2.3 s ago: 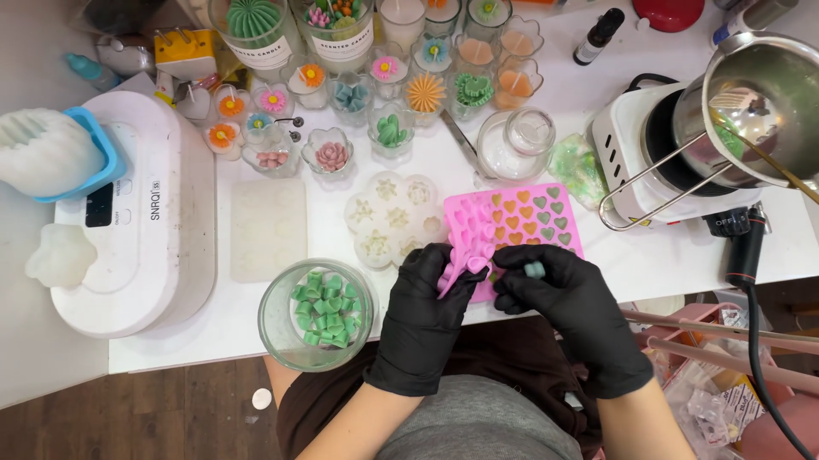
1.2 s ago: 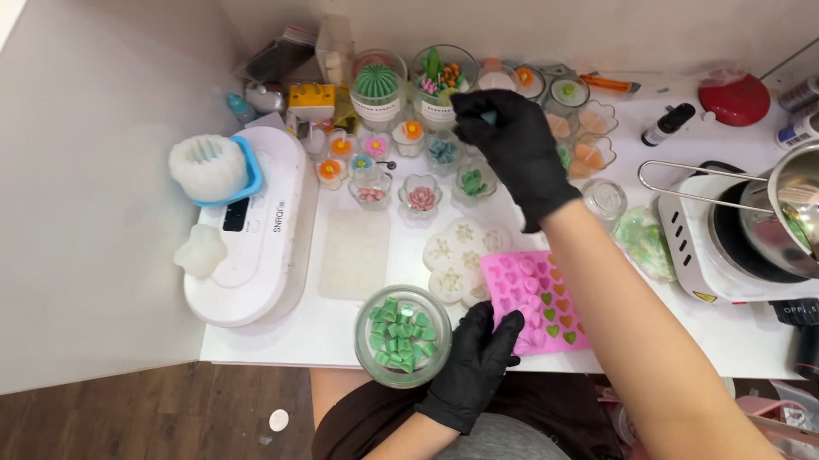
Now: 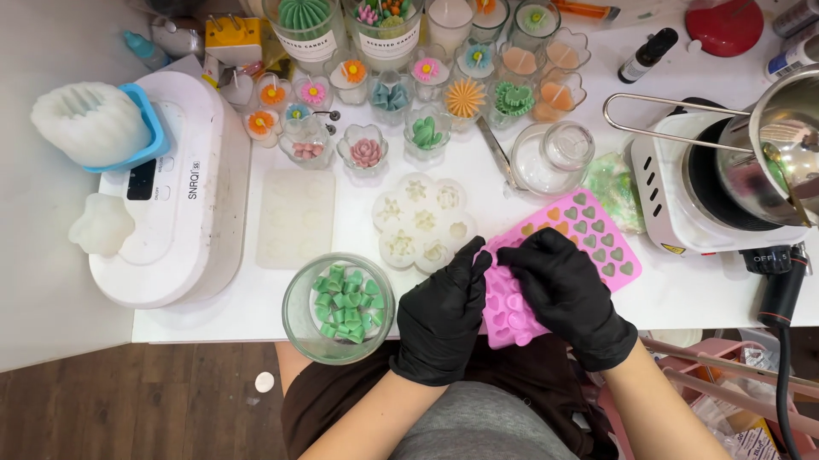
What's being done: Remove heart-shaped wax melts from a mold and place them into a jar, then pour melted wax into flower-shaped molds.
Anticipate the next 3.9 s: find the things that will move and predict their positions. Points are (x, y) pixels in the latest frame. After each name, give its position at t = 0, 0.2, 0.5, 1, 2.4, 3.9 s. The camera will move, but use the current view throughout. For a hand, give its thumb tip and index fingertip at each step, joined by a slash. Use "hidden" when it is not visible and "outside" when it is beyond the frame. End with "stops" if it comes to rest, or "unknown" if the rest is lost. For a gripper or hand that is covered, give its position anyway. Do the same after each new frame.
pink silicone heart mold: (558, 262) (555, 263) (551, 264) (552, 266) (549, 256) (541, 243)
left hand: (477, 271)/(477, 241) (474, 277)/(478, 236) (471, 265)/(476, 230) (476, 259)/(480, 227) (477, 251)/(482, 223) (481, 242)/(469, 206)
right hand: (526, 270)/(506, 253) (510, 283)/(486, 259) (526, 270)/(514, 255) (535, 279)/(524, 270) (512, 284)/(506, 267) (512, 290)/(484, 269)

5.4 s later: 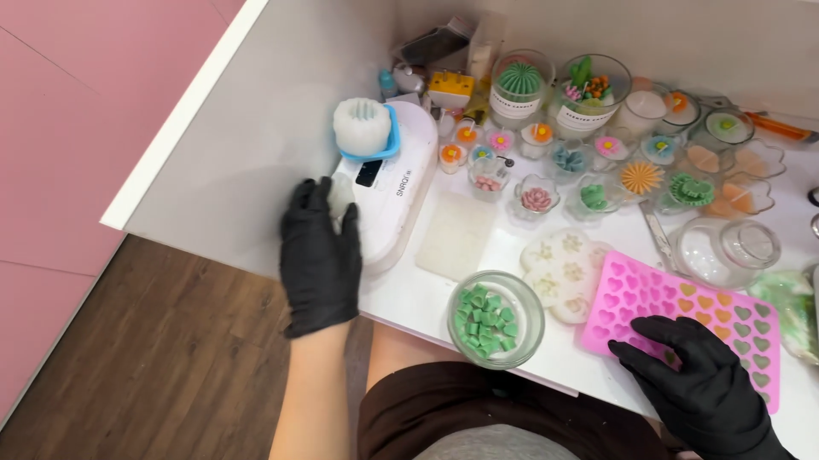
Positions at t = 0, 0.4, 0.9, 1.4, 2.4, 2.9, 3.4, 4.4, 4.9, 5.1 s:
small translucent flower mold: (340, 198) (332, 175) outside (811, 435) outside stops
steel melting pot with wire handle: outside outside outside outside outside outside (766, 352) (754, 382) (755, 384) (747, 376)
left hand: (347, 209)/(323, 181) (356, 230)/(329, 197) outside (766, 440)/(785, 424) outside outside (707, 456)/(697, 406) outside/(701, 446) outside/(704, 452) outside/(695, 447)
right hand: (638, 369)/(611, 341) (663, 389)/(662, 357) outside outside outside outside outside outside outside outside

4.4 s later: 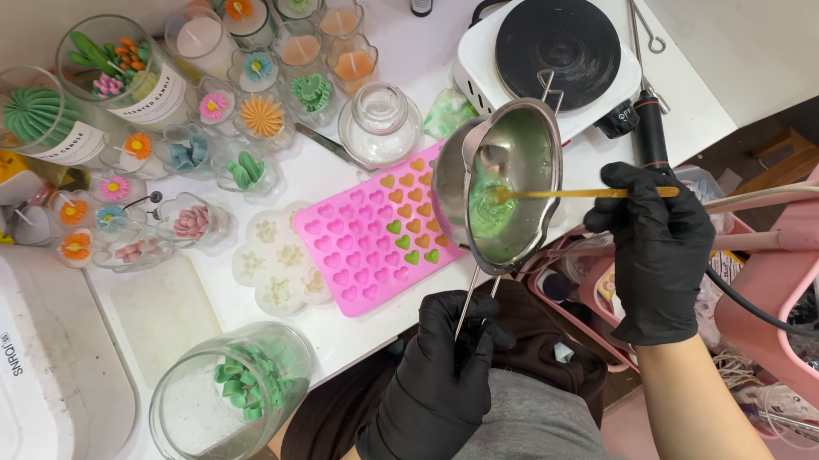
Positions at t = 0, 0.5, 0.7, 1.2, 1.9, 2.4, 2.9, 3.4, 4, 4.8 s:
steel melting pot with wire handle: (502, 187) (504, 188) (497, 186) (469, 174) (471, 178) (504, 185) (515, 190) (472, 180) (502, 195) (510, 200)
long gold spoon: (586, 193) (573, 201) (582, 200) (656, 202) (656, 216) (614, 192) (593, 205) (654, 210) (614, 175) (580, 193)
left hand: (483, 342)/(476, 304) (487, 343)/(481, 308) (479, 342)/(476, 307) (460, 330)/(459, 303) (463, 334)/(462, 303) (477, 343)/(477, 307) (483, 349)/(483, 311) (455, 336)/(457, 302) (470, 353)/(477, 313) (473, 364)/(482, 321)
right hand: (642, 183)/(624, 174) (633, 190)/(607, 184) (652, 190)/(632, 183) (732, 205)/(701, 196) (735, 216)/(702, 212) (694, 191)/(662, 187) (663, 198)/(642, 191) (731, 217)/(697, 207) (690, 171)/(665, 170) (643, 186)/(622, 180)

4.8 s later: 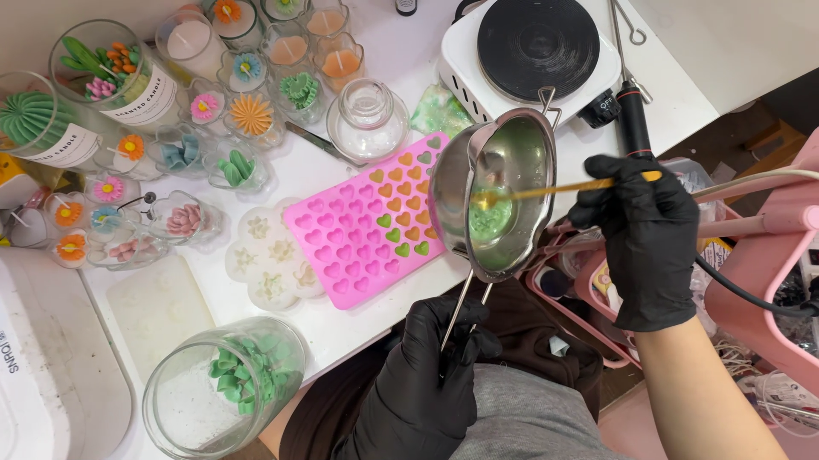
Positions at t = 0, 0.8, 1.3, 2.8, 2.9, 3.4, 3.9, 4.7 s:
steel melting pot with wire handle: (496, 194) (493, 192) (464, 187) (483, 188) (483, 185) (492, 193) (484, 200) (486, 199)
long gold spoon: (567, 188) (569, 196) (642, 194) (636, 172) (635, 174) (630, 183) (596, 184) (551, 204)
left hand: (464, 355)/(471, 313) (464, 344)/(465, 308) (444, 339)/(446, 302) (446, 328)/(452, 297) (448, 331)/(454, 296) (451, 344)/(461, 298) (444, 361)/(456, 314) (448, 357)/(456, 309)
right hand: (625, 177)/(605, 173) (628, 187)/(611, 177) (709, 191)/(681, 186) (716, 169)/(692, 174) (716, 170)/(693, 174) (710, 182)/(686, 183) (657, 185)/(648, 183) (607, 190)/(589, 183)

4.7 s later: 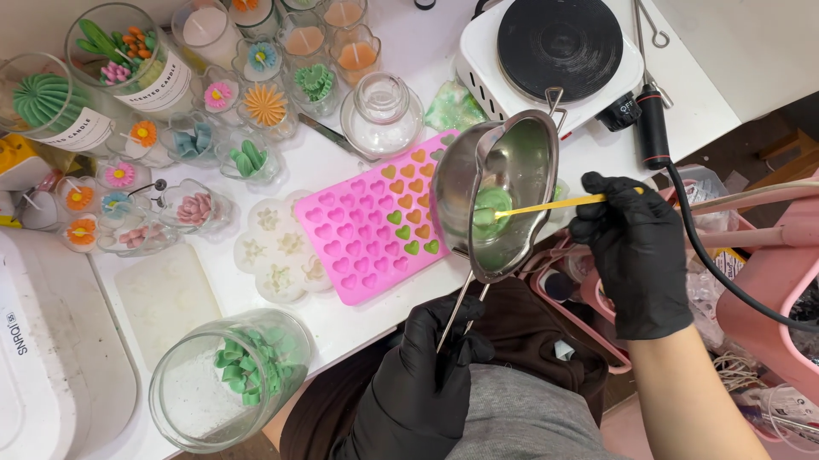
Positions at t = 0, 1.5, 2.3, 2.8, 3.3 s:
steel melting pot with wire handle: (499, 195) (501, 198) (473, 189) (496, 195) (503, 192)
long gold spoon: (563, 203) (567, 210) (660, 192) (617, 182) (577, 203)
left hand: (456, 354)/(465, 307) (455, 358)/(466, 308) (440, 340)/(452, 304) (455, 346)/(464, 304) (461, 343)/(465, 302)
right hand: (621, 191)/(603, 183) (628, 195)/(610, 189) (726, 185)/(703, 182) (690, 173)/(672, 169) (639, 193)/(621, 184)

